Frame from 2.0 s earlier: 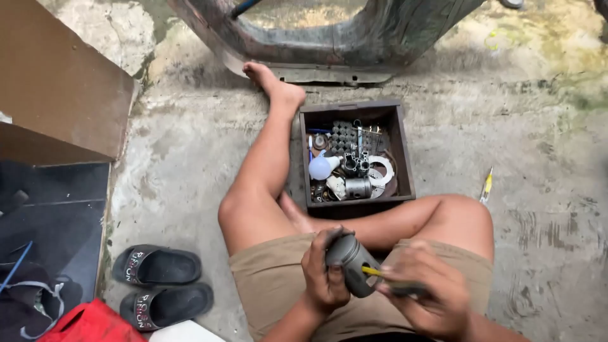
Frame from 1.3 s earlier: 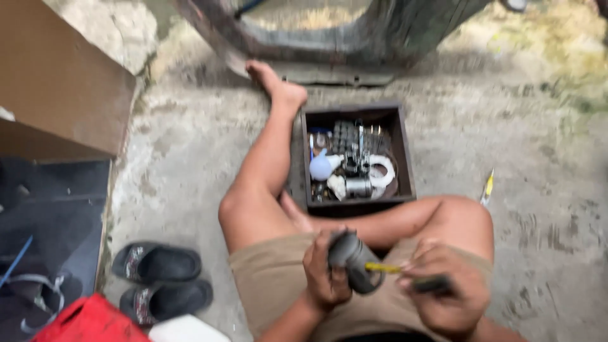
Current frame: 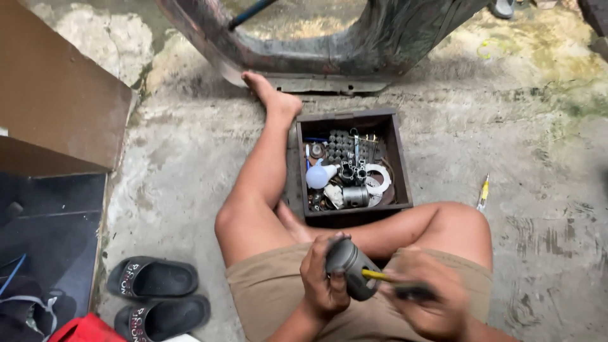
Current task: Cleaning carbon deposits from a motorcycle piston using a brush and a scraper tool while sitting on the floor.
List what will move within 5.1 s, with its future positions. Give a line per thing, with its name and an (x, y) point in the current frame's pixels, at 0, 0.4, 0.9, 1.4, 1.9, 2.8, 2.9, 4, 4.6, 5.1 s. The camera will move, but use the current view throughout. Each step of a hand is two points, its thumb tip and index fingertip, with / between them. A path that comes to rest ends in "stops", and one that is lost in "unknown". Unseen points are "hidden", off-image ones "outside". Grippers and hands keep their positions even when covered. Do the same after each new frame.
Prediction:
grey metal piston: (352, 269) (344, 259) (361, 257) (362, 253) (348, 262) (355, 272) (357, 273) (355, 282) (360, 296) (355, 299)
yellow-handled wire brush: (382, 276) (395, 270) (381, 262) (391, 258) (378, 256) (398, 269) (386, 271) (413, 283) (387, 292) (376, 295)
right hand: (381, 292)/(387, 279) (392, 277)/(399, 268) (378, 277)/(384, 264) (395, 271)/(400, 260) (385, 261)/(385, 253) (407, 282)/(409, 270) (387, 283)/(386, 271) (422, 300)/(423, 285) (403, 303)/(396, 294) (378, 309)/(377, 299)

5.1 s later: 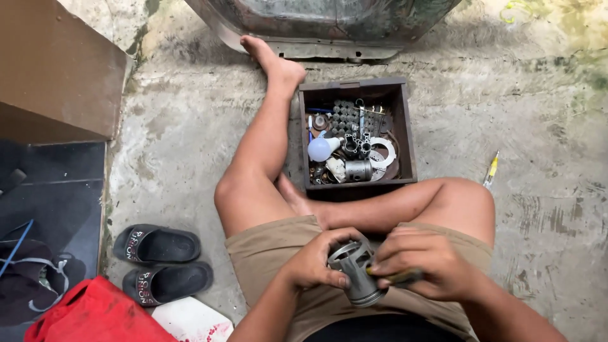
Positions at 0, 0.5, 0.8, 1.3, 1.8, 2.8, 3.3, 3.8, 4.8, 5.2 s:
grey metal piston: (357, 274) (366, 277) (364, 276) (359, 275) (364, 271) (365, 274) (363, 277) (367, 275) (369, 258) (371, 263)
yellow-handled wire brush: (377, 272) (389, 278) (431, 274) (430, 264) (419, 264) (392, 283) (392, 283) (385, 273) (400, 260) (380, 270)
left hand: (239, 39)/(247, 47) (243, 42)/(247, 47) (245, 42)/(249, 49) (242, 45)/(245, 50) (240, 41)/(246, 48) (244, 43)/(250, 50) (242, 48)/(250, 56) (241, 47)/(247, 51) (226, 54)/(238, 62) (229, 58)/(237, 62)
right hand: (378, 285)/(378, 275) (399, 293)/(389, 282) (446, 293)/(441, 279) (436, 279)/(436, 264) (424, 281)/(423, 265) (382, 293)/(384, 282) (382, 295)/(381, 284) (390, 290)/(395, 279) (404, 274)/(406, 256) (382, 288)/(379, 273)

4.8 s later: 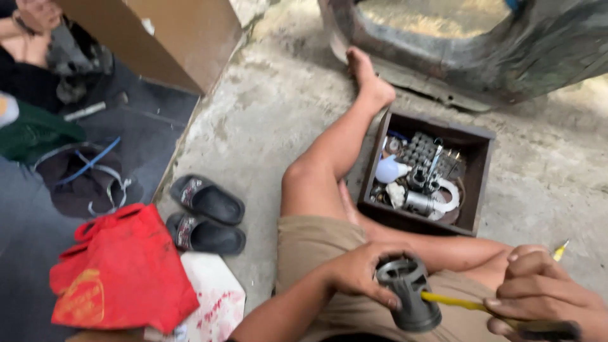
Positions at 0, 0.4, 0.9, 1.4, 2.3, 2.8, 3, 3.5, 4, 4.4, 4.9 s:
grey metal piston: (409, 293) (411, 298) (405, 262) (404, 251) (401, 248) (396, 241) (407, 250) (406, 241) (395, 232) (391, 228) (427, 221)
yellow-handled wire brush: (485, 307) (463, 308) (504, 285) (519, 285) (476, 272) (459, 268) (446, 267) (447, 257) (438, 249) (457, 249) (460, 241)
left hand: (352, 48)/(352, 59) (353, 52)/(352, 59) (366, 48)/(360, 55) (363, 46)/(359, 53) (364, 42)/(361, 53) (365, 43)/(361, 52) (365, 45)/(362, 52) (368, 44)/(364, 52) (367, 43)/(363, 50) (369, 44)/(364, 51) (427, 228)/(426, 212)
right hand: (484, 322)/(493, 306) (463, 327)/(458, 310) (499, 297)/(515, 285) (522, 296)/(529, 287) (469, 281)/(495, 273) (464, 313)/(457, 265) (456, 284)/(446, 265) (466, 284)/(456, 264) (465, 270)/(453, 255) (489, 268)/(470, 254) (494, 267)/(473, 251)

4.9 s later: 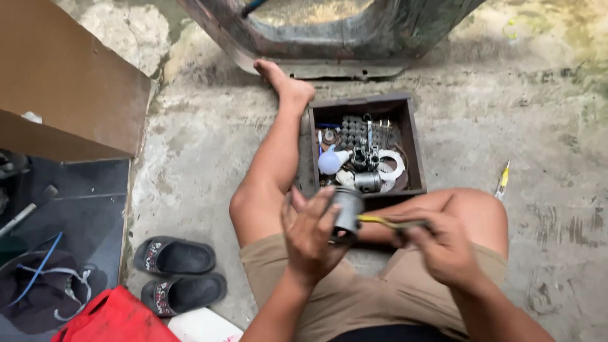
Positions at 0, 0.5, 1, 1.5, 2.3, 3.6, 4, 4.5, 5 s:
grey metal piston: (344, 216) (353, 222) (333, 219) (324, 215) (329, 230) (331, 225) (339, 226) (329, 222) (327, 219)
yellow-handled wire brush: (380, 220) (372, 231) (373, 225) (372, 217) (363, 228) (330, 215) (338, 215) (323, 255) (325, 237)
left hand: (351, 220)/(336, 209) (354, 228)/(336, 211) (349, 225)/(333, 209) (338, 224)/(319, 207) (348, 240)/(320, 222) (338, 232)/(323, 211) (344, 233)/(329, 211) (331, 226)/(321, 206) (326, 219)/(321, 202)
right hand: (413, 233)/(395, 225) (401, 238)/(385, 227) (399, 238)/(385, 227) (389, 229)/(379, 221) (387, 234)/(375, 230) (360, 242)/(371, 234) (354, 242)/(370, 225) (365, 242)/(374, 226) (362, 245)/(367, 229)

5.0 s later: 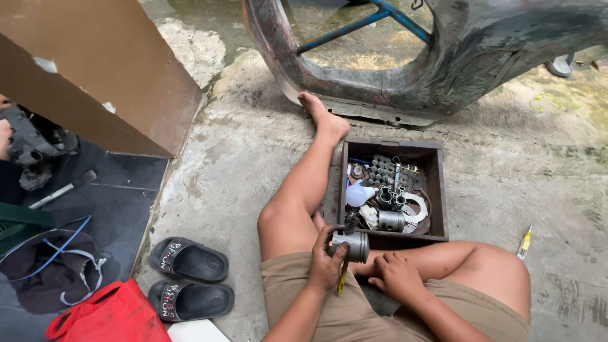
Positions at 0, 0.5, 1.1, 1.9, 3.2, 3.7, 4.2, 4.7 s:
grey metal piston: (350, 246) (367, 265) (374, 274) (360, 265) (359, 265) (367, 268) stops
yellow-handled wire brush: (345, 264) (362, 265) (396, 242) (435, 258) (408, 275) stops
left hand: (349, 246)/(345, 228) (365, 261)/(365, 243) (376, 274)/(375, 257) (360, 261)/(351, 236) (341, 248)/(357, 241) (353, 253)/(364, 249) stops
right hand: (374, 281)/(381, 266) (393, 239)/(375, 231) (409, 221)/(404, 225) (434, 228)/(427, 223) (384, 280)/(382, 280) stops

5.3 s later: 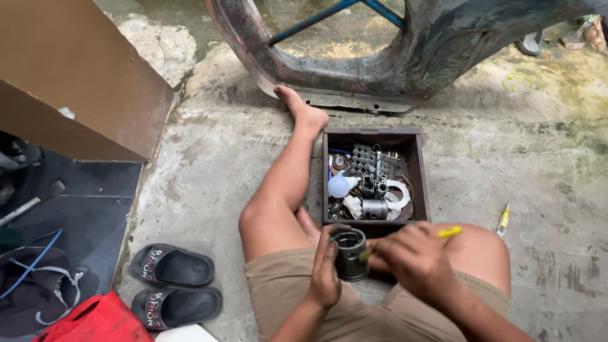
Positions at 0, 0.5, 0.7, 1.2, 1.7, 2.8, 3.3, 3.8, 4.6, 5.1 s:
yellow-handled wire brush: (410, 244) (397, 239) (401, 243) (403, 237) (398, 237) (392, 251) (393, 257) (400, 251) (407, 250) (403, 246)
left hand: (331, 244)/(348, 229) (335, 247)/(348, 229) (334, 247)/(346, 230) (330, 246)/(343, 227) (318, 236)/(338, 219) (322, 239)/(338, 219) (330, 242)/(346, 223) (339, 243)/(352, 226) (337, 247)/(347, 225) (336, 242)/(344, 219)
right hand: (375, 264)/(369, 254) (365, 256)/(365, 246) (367, 255)/(367, 248) (367, 256)/(367, 246) (362, 257)/(363, 249) (362, 259)/(361, 247) (367, 265)/(366, 258) stops

